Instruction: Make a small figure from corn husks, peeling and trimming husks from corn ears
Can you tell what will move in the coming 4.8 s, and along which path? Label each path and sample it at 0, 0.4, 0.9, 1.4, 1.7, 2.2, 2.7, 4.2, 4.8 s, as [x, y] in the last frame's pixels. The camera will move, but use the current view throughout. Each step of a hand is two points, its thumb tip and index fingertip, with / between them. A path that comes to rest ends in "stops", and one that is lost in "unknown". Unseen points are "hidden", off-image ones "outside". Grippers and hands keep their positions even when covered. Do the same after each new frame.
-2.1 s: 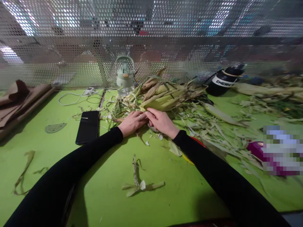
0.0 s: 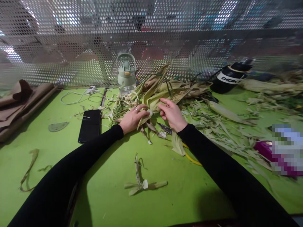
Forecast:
pale green corn husk leaf: hidden hidden [164, 125] [158, 123] [153, 122] [165, 125] [151, 129] [144, 129] [135, 128]
bunch of corn husks: [160, 96] [163, 94] [166, 97] [165, 97] [160, 93] [155, 92] stops
left hand: [145, 118]/[148, 114] [145, 121]/[148, 119] [141, 120]/[150, 107] [141, 117]/[147, 105] [140, 111]/[141, 101] [154, 109]/[154, 111] [139, 115]/[134, 121] [146, 133]/[142, 135] [140, 130]/[139, 128]
right hand: [158, 104]/[157, 98] [152, 104]/[157, 105] [154, 106]/[157, 115] [152, 116]/[155, 121] [156, 128]/[158, 132] [165, 130]/[165, 126] [158, 143]/[163, 140] [143, 145]/[152, 148] [185, 150]/[189, 148]

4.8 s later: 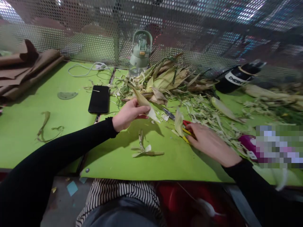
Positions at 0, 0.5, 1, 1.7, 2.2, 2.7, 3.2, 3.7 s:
pale green corn husk leaf: [146, 105] [142, 101] [136, 97] [140, 100] [141, 102] [140, 101] [141, 103] [138, 108]
red and yellow scissors: [182, 126] [189, 123] [161, 127] [173, 124] [166, 129] [174, 126] [181, 123] [189, 131]
left hand: [150, 108]/[150, 106] [144, 101]/[145, 100] [141, 95]/[141, 98] [148, 101]/[148, 103] [147, 101]/[148, 105] [146, 100]/[148, 104] [148, 103]/[149, 108] [152, 107]/[149, 112]
right hand: [185, 133]/[188, 132] [186, 129]/[191, 135] [161, 128]/[158, 131] [166, 128]/[171, 131] [160, 132]/[159, 131] unknown

